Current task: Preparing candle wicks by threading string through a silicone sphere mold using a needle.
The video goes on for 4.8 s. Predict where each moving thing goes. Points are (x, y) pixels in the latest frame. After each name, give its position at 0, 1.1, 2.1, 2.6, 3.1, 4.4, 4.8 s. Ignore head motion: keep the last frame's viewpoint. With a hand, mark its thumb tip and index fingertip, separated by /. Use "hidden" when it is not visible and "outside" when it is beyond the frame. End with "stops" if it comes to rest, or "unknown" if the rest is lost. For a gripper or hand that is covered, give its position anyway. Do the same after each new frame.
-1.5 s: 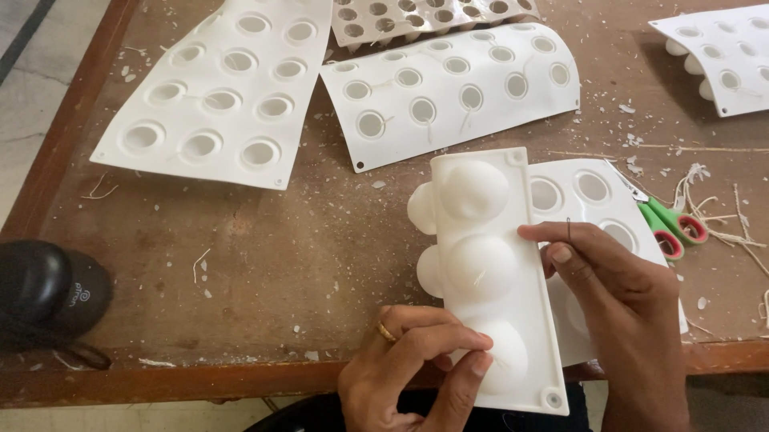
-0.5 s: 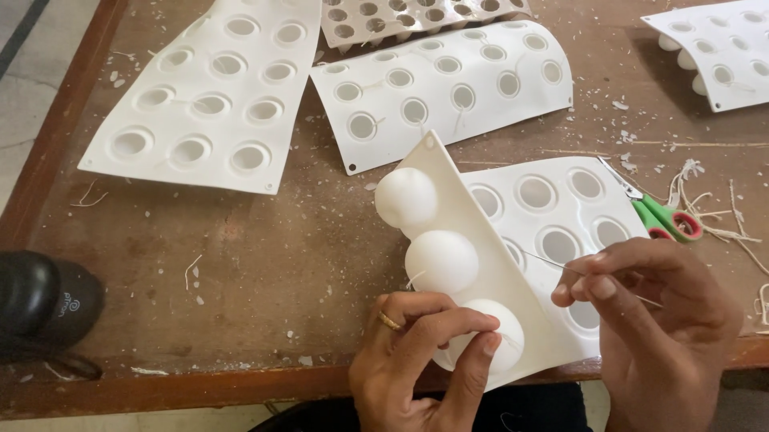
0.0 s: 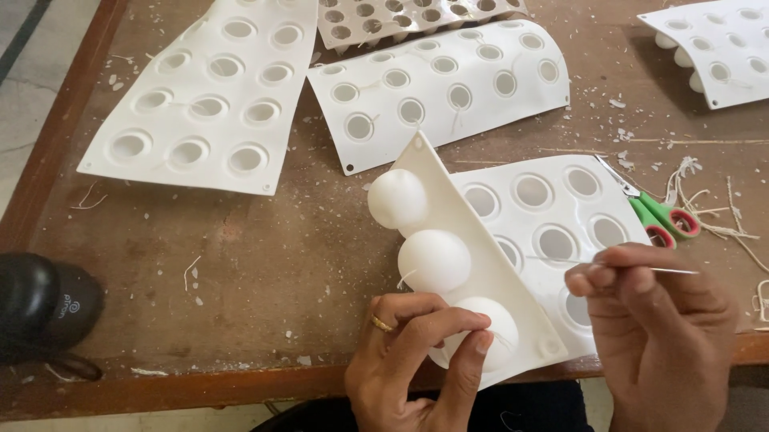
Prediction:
white silicone sphere mold: (514, 258) (521, 265) (528, 267) (492, 276) (492, 272) (506, 269) (525, 270)
white wick string: (501, 340) (496, 332) hidden hidden hidden (485, 361) (514, 342)
left hand: (492, 334)/(482, 323) (488, 339)/(476, 324) (479, 364)/(495, 334) (372, 349)/(368, 321) (363, 349)/(350, 320) (486, 354)/(478, 342) (514, 358)/(508, 338)
right hand: (642, 267)/(617, 267) (526, 338)/(526, 312) (507, 324)/(493, 289) (587, 285)/(550, 261) (560, 312)/(544, 281) (530, 380)/(538, 314) (533, 341)/(532, 330)

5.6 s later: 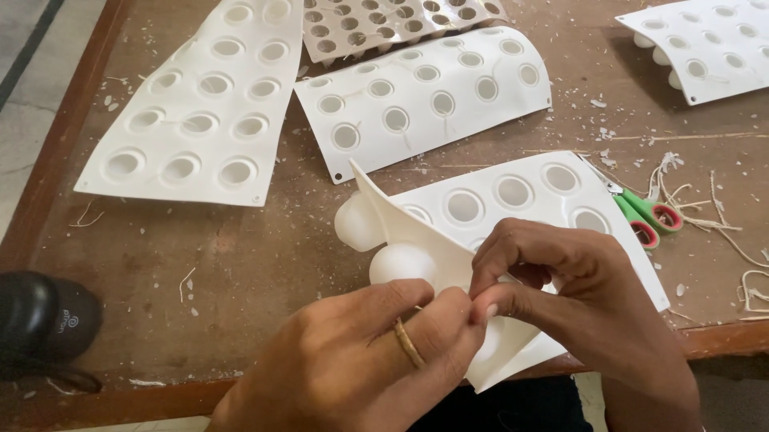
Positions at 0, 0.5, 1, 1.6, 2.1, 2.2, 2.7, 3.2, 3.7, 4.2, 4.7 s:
white silicone sphere mold: (499, 258) (499, 260) (503, 261) (514, 246) (506, 249) (506, 249) (501, 249) (502, 249) (501, 251) (500, 251) (482, 257)
white wick string: hidden hidden hidden (520, 332) hidden hidden hidden (446, 348) (426, 349) (428, 351) hidden
left hand: (454, 353)/(464, 325) (446, 354)/(441, 371) (458, 335)/(462, 327) (508, 335)/(500, 318) (489, 345)/(481, 335) (490, 352)/(476, 341) (444, 335)/(433, 341) (450, 335)/(422, 359) (383, 365)/(392, 351) (422, 354)/(412, 350) (308, 358)/(331, 316)
right hand: (473, 305)/(487, 305) (455, 316)/(472, 310) (504, 295)/(510, 253) (549, 289)/(554, 258) (512, 304)/(521, 270) (512, 301)/(519, 270) (509, 300)/(516, 271) (507, 302)/(519, 269) (502, 303)/(509, 273) (504, 306)/(516, 272) (505, 296)/(502, 287)

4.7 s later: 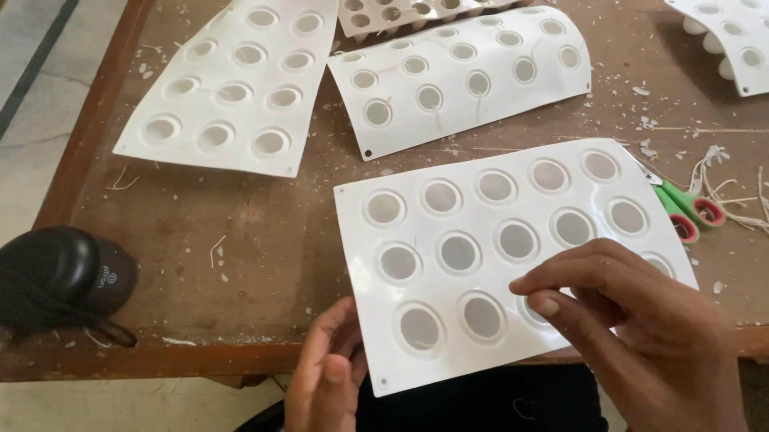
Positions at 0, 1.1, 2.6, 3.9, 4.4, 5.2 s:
long metal needle: hidden hidden (511, 311) (371, 359) (374, 360) (358, 351)
white wick string: hidden (439, 344) hidden hidden hidden (414, 343)
left hand: (335, 348)/(354, 306) (408, 359)/(375, 296) (512, 316)/(519, 324) (366, 343)/(375, 348) (371, 345)/(377, 354) (358, 341)/(355, 334)
right hand: (542, 298)/(539, 288) (462, 360)/(463, 343) outside (426, 335)/(427, 324) (427, 325)/(432, 320) (575, 259)/(565, 245)

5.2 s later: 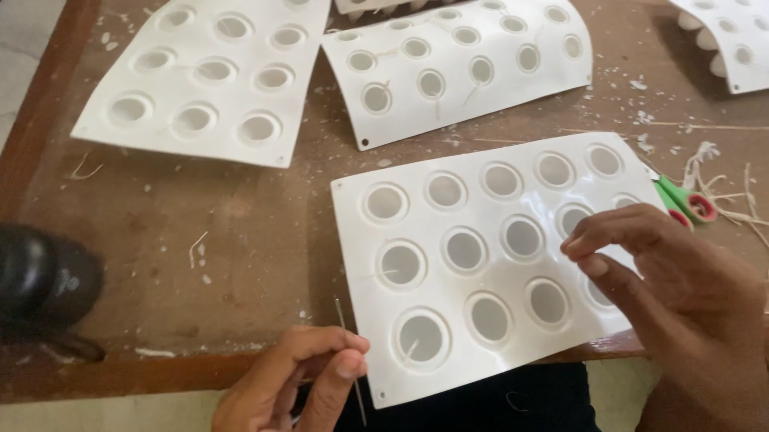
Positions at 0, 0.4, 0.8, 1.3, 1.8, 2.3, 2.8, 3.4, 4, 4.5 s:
long metal needle: (352, 360) (328, 284) (425, 226) (428, 199) (403, 233) (428, 227) (501, 198) (515, 228) (488, 222) (460, 213)
white wick string: (749, 197) (749, 197) (749, 197) (749, 197) (749, 197) (746, 203) (576, 279) (542, 227) (544, 212) (538, 201)
left hand: (353, 350)/(348, 341) (336, 320)/(328, 286) (426, 219)/(413, 167) (432, 196)/(434, 145) (395, 247)/(407, 202) (426, 231)/(433, 194) (487, 216)/(514, 213) (549, 260)/(542, 228) (514, 229)/(513, 221) (488, 210)/(483, 208)
right hand: (589, 264)/(577, 249) outside (681, 283)/(691, 245) outside/(763, 209) outside (749, 215)/(763, 211) (627, 247)/(625, 228) (558, 238)/(560, 217) (569, 208)/(583, 193) (580, 187)/(598, 176)

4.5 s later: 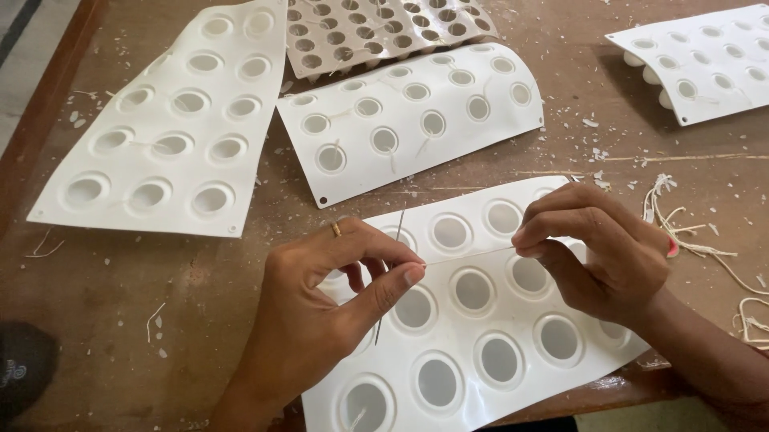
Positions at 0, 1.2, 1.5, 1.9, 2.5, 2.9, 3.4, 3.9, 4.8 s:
long metal needle: (389, 276) (434, 284) (436, 285) (441, 285) (447, 305) (443, 287) (440, 288) (439, 266) (449, 311)
white wick string: (471, 256) (464, 307) (463, 306) (473, 309) (489, 305) (471, 299) (474, 303) (499, 273) (491, 315)
left hand: (416, 271)/(412, 269) (457, 311)/(454, 299) (458, 313)/(455, 302) (464, 315)/(458, 302) (475, 316)/(472, 302) (465, 312)/(464, 297) (462, 314)/(460, 302) (447, 287)/(457, 271) (461, 311)/(467, 295)
right hand: (517, 236)/(529, 226) (465, 315)/(473, 282) (470, 316)/(474, 288) (469, 308)/(484, 284) (483, 301)/(488, 295) (466, 335)/(478, 284) (476, 307)/(482, 285) (507, 276)/(508, 264) (481, 323)/(479, 304)

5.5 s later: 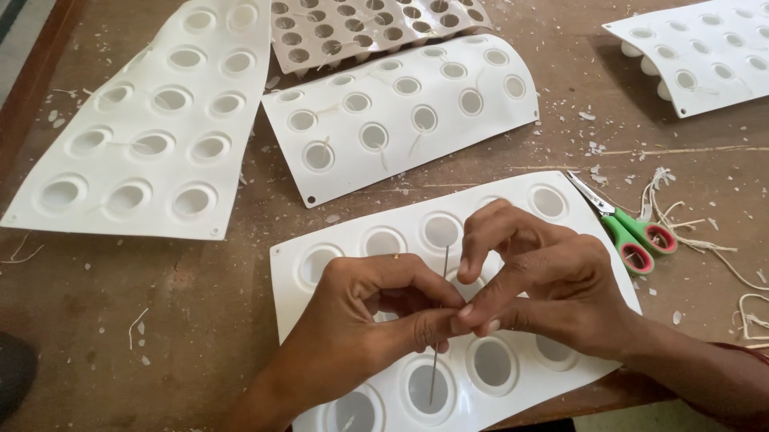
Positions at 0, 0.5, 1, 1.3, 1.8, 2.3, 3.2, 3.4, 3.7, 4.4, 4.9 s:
long metal needle: (439, 324) (449, 327) (443, 337) (441, 341) (432, 335) (432, 336) (429, 321) (433, 323) (436, 325) (432, 304) (432, 404)
white wick string: (469, 326) (479, 331) (466, 349) (470, 346) (458, 340) (461, 336) (454, 326) (464, 319) (469, 315) (479, 279) (506, 314)
left hand: (461, 324)/(466, 313) (474, 340)/(472, 325) (465, 338)/(472, 323) (465, 343)/(468, 334) (459, 333)/(461, 323) (457, 332)/(461, 322) (454, 314)/(452, 306) (456, 316)/(456, 306) (461, 321)/(462, 309) (456, 310)/(451, 291) (453, 405)/(410, 351)
right hand: (485, 340)/(472, 320) (491, 356)/(511, 331) (491, 368)/(492, 340) (490, 369)/(495, 339) (512, 347)/(497, 285) (478, 335)/(487, 313) (486, 332)/(491, 269) (479, 331)/(476, 290) (484, 324)/(482, 303) (498, 264)/(492, 254) (504, 294)/(493, 274)

